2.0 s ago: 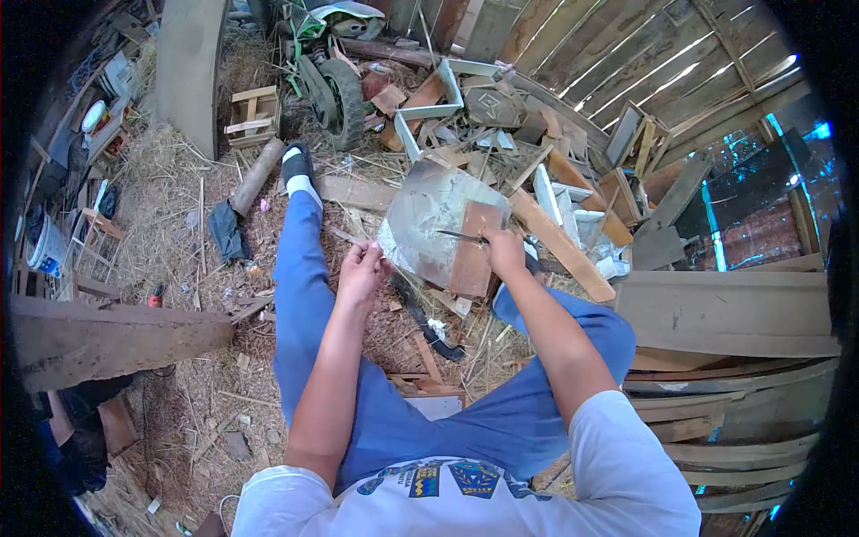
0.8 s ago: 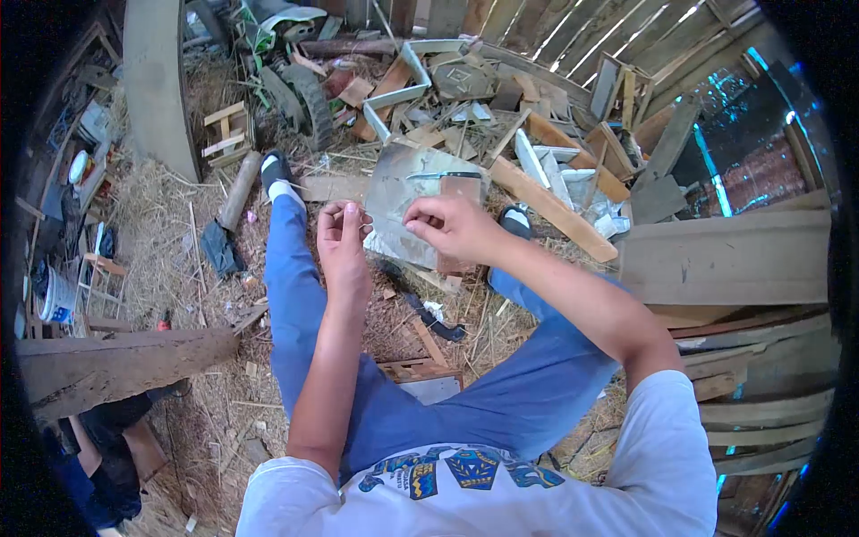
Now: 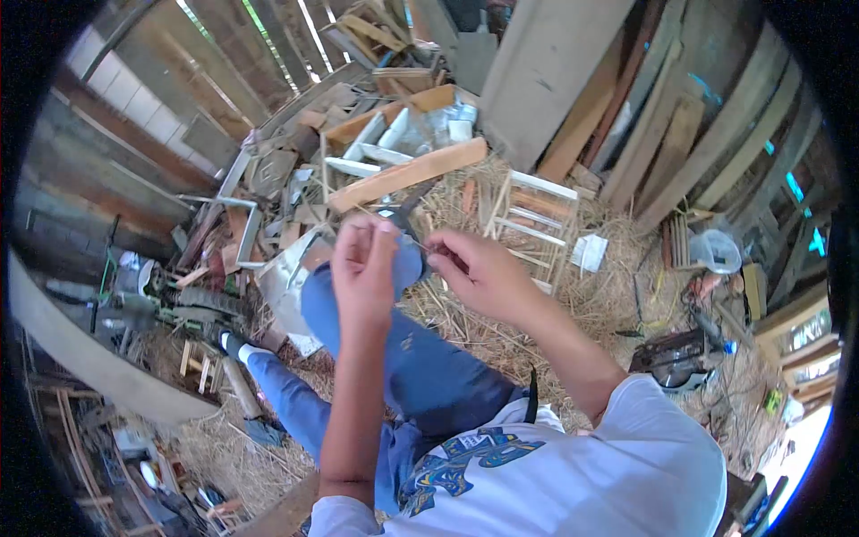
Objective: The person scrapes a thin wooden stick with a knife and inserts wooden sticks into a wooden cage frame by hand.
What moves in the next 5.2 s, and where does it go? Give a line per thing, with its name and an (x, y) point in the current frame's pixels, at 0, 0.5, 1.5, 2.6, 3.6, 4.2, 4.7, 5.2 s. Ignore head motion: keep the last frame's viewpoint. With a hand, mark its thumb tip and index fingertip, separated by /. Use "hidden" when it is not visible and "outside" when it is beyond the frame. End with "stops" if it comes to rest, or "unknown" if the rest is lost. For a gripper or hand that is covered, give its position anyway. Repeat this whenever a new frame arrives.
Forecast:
wooden cage frame: (529, 234) (535, 226) (540, 225) (126, 363) (170, 347) (187, 349) (181, 348) (184, 340)
thin wooden stick: (400, 232) hidden hidden hidden (199, 305) (229, 277) (198, 325) (207, 323)
left hand: (382, 223)/(381, 223) (529, 190)/(528, 192) (500, 209)/(504, 219) (125, 370)/(139, 365) (167, 338)/(173, 328) (174, 349)/(181, 346) (181, 332)/(190, 329) (178, 335)/(184, 333)
right hand: (435, 262)/(433, 251) (559, 247)/(558, 246) (582, 238)/(580, 245) (189, 200)/(184, 203) (202, 297)/(205, 294) (245, 261)/(245, 258) (204, 321)/(205, 313) (218, 318)/(222, 313)

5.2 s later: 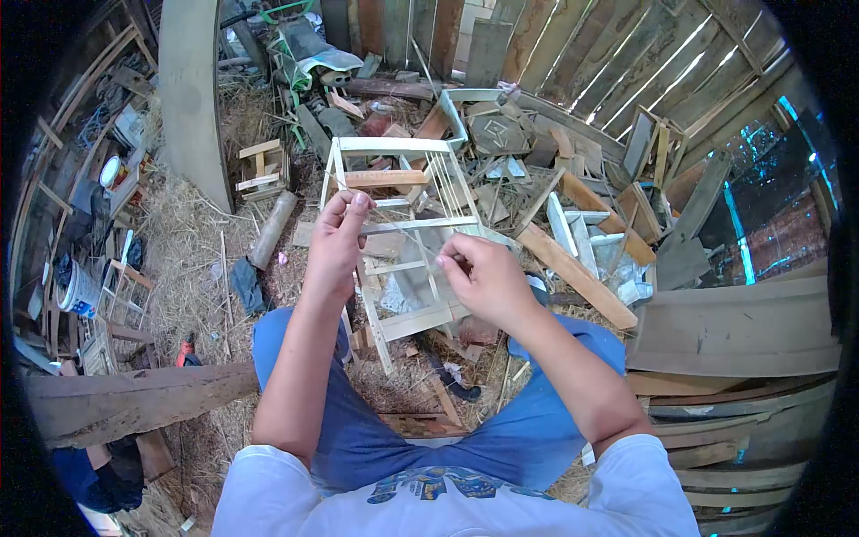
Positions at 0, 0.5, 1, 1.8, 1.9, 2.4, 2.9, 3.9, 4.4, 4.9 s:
wooden cage frame: (400, 242) (335, 223) (362, 231) (381, 238) (383, 239) (403, 248) (376, 245) (390, 244) (428, 252) (439, 256)
thin wooden stick: (419, 242) (461, 223) (409, 234) (428, 228) (426, 228) (435, 257) (421, 246) (475, 227) (497, 197) (508, 209)
left hand: (361, 195)/(370, 204) (281, 183)/(293, 186) (331, 184)/(343, 189) (372, 192)/(381, 200) (372, 195)/(383, 201) (379, 198)/(386, 210) (373, 198)/(379, 208) (370, 197)/(381, 207) (400, 207)/(405, 234) (432, 233)/(433, 252)
right hand: (444, 261)/(450, 260) (495, 245)/(501, 246) (437, 260)/(441, 250) (448, 244)/(454, 236) (445, 244)/(453, 240) (449, 235)/(446, 252) (433, 254)/(438, 262) (478, 227)/(473, 227) (492, 222)/(490, 211) (494, 225)/(499, 218)

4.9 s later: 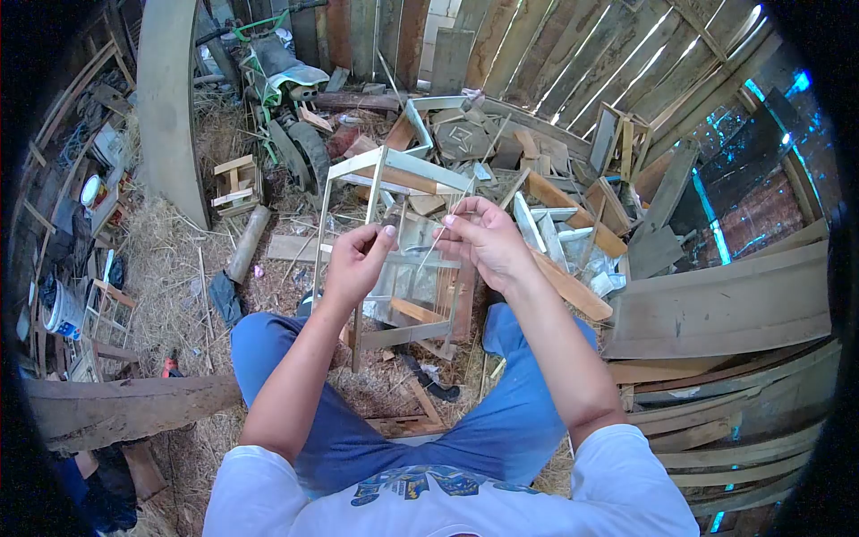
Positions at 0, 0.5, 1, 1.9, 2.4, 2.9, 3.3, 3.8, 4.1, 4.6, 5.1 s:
thin wooden stick: (460, 201) (465, 191) (469, 175) (468, 196) (474, 193) (486, 187) (478, 210) (466, 224) (477, 226) (470, 233) (470, 226)
left hand: (391, 229)/(393, 248) (410, 251)/(406, 250) (397, 241)/(396, 240) (396, 243)/(392, 242) (388, 236)/(382, 207) (382, 243)/(373, 217) (378, 270)/(378, 251) (370, 271)/(363, 268) (365, 268)/(360, 266) (357, 265)/(355, 265) (363, 270)/(359, 268)
right hand: (448, 217)/(453, 211) (448, 209)/(452, 202) (417, 229)/(421, 230) (420, 226)/(420, 227) (449, 208)/(442, 211) (451, 231)/(452, 232) (449, 255)/(453, 251) (433, 282)/(436, 279) (437, 275)/(439, 272) stops

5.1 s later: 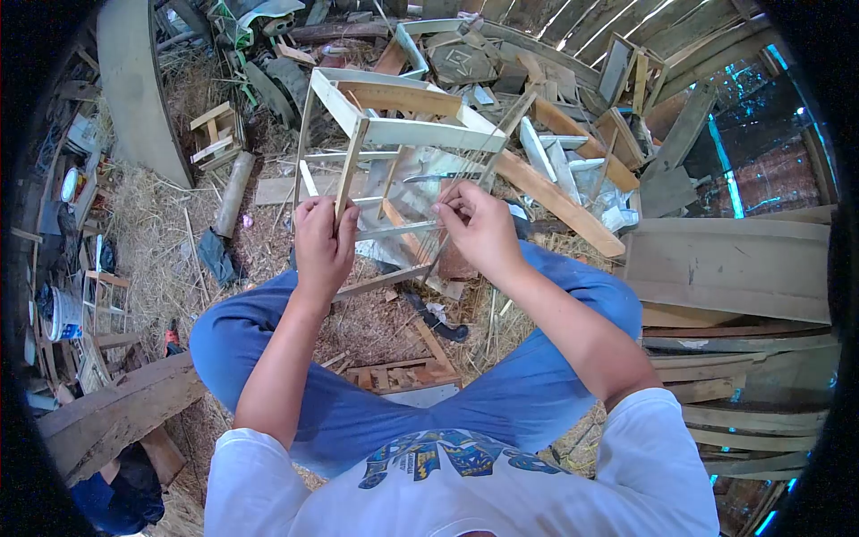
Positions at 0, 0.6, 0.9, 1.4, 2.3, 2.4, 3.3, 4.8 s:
wooden cage frame: (392, 185) (392, 184) (393, 183) (402, 185) (427, 229) (426, 240) (389, 215) (421, 195)
thin wooden stick: (481, 153) (476, 146) (489, 151) (487, 167) (453, 204) (449, 231) (406, 241) (416, 224)
left hand: (354, 211)/(350, 209) (358, 211)/(352, 211) (360, 212)/(354, 211) (362, 222)/(359, 221) (386, 178)/(373, 186) (402, 182)/(387, 187) (398, 162)/(396, 148) (347, 161)/(358, 162)
right hand: (438, 210)/(443, 207) (441, 207)/(446, 205) (443, 208)/(452, 212) (443, 215)/(450, 229) (462, 258)/(462, 249) (459, 271)/(457, 260) (414, 237)/(420, 235) (433, 223)/(439, 223)

